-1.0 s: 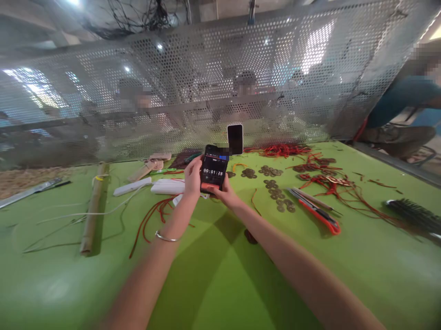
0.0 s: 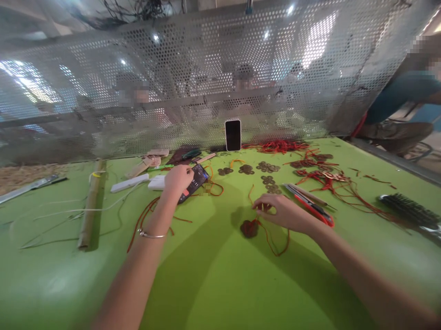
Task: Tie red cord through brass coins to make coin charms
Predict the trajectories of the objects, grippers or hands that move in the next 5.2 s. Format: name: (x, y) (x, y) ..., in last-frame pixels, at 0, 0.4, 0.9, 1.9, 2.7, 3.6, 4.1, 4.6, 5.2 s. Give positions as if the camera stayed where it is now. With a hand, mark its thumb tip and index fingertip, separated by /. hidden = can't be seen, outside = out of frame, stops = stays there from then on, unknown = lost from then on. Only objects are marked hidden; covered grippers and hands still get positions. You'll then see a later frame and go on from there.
coin charm with red cord: (250, 228) (251, 225) (250, 215) (247, 212) (248, 211) (242, 212) stops
left hand: (194, 171)/(196, 169) (248, 219)/(248, 216) (250, 214)/(250, 213) (250, 214)/(251, 215) (253, 211)/(253, 215) (247, 204)/(249, 210) (244, 202)/(247, 207) (249, 207)/(251, 211) (246, 203)/(247, 206)
right hand: (260, 211)/(253, 210) (266, 216)/(259, 217) (260, 216)/(258, 215) (256, 209)/(250, 209) (255, 211)/(250, 209) (280, 189)/(282, 179) (255, 212)/(247, 202) (254, 212)/(246, 204) (251, 219)/(252, 223)

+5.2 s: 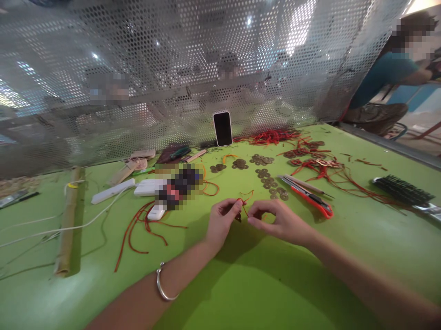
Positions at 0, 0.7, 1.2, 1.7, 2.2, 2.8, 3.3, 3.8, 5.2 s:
coin charm with red cord: (240, 212) (239, 210) (237, 208) (239, 209) (241, 211) (247, 216) (248, 219) (249, 217) (246, 215)
left hand: (242, 203)/(244, 206) (241, 200)/(243, 202) (238, 200)/(240, 200) (241, 201)/(242, 201) (244, 204)/(246, 206) (252, 212)/(252, 214) (256, 218)/(254, 221) (253, 213)/(252, 218) (250, 212)/(250, 217)
right hand: (249, 220)/(251, 224) (287, 193)/(278, 196) (258, 213)/(252, 212) (252, 213)/(244, 212) (253, 211)/(245, 210) (253, 209)/(249, 208) (257, 203)/(254, 204) (253, 209)/(250, 211) (250, 206)/(247, 208)

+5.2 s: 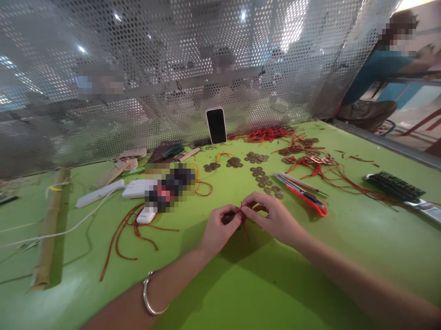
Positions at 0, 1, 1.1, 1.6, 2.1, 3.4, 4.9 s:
coin charm with red cord: (240, 216) (242, 216) (243, 216) (245, 225) (239, 217) (245, 224) (239, 217)
left hand: (244, 213)/(244, 218) (245, 212)/(246, 217) (247, 215)/(247, 219) (253, 226)/(252, 231) (242, 209)/(242, 212) (252, 223)/(251, 229) (241, 213)/(245, 212)
right hand: (243, 208)/(241, 209) (244, 206)/(242, 209) (245, 205)/(245, 209) (249, 197)/(251, 201) (246, 216)/(246, 220) (245, 208)/(248, 213) (249, 207)/(245, 207)

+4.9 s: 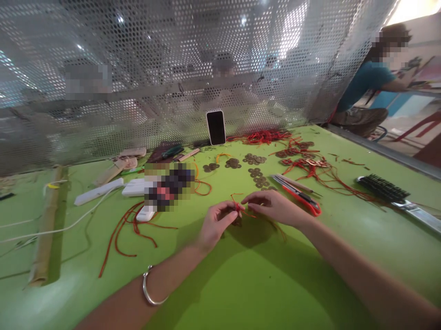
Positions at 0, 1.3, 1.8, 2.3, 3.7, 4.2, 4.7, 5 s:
left hand: (240, 211)/(243, 211) (240, 209)/(239, 209) (243, 211)/(243, 213) (244, 214)/(244, 215) (246, 216)/(246, 217) stops
right hand: (247, 205)/(243, 206) (247, 208)/(246, 209) (259, 158)/(262, 157) (259, 157)/(260, 157) (236, 166)/(236, 166) (228, 180)/(227, 180) (233, 179)/(232, 180) (234, 177)/(231, 178)

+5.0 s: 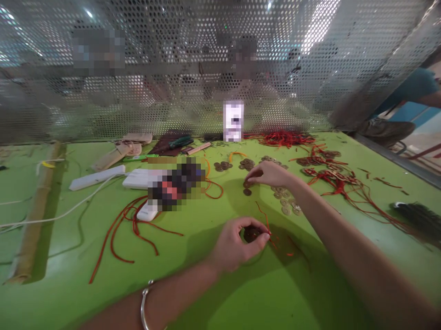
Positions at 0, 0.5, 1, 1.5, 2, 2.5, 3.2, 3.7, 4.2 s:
coin charm with red cord: (254, 235) (255, 238) (257, 246) (259, 247) (257, 246) stops
brass coin: hidden hidden hidden hidden hidden hidden hidden (276, 164) (254, 174)
left hand: (269, 235)/(269, 237) (268, 242)/(271, 243) (272, 253)/(273, 248) (271, 254)/(273, 248) (271, 251)/(273, 247) (272, 252)/(273, 248) (270, 253)/(271, 250) (268, 251)/(271, 249) (266, 251)/(270, 249)
right hand: (250, 181)/(246, 181) (257, 176)/(253, 175) (248, 192)/(251, 189) (259, 189)/(258, 189) (256, 191)/(257, 188) (253, 190)/(255, 183) (273, 163)/(272, 159) (276, 166)/(271, 159) (256, 173)/(254, 171)

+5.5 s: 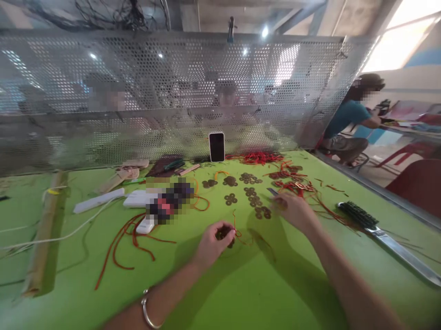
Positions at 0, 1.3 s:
red utility knife: (286, 202) (299, 220)
right hand: (272, 204)/(273, 200) (245, 223)/(241, 220)

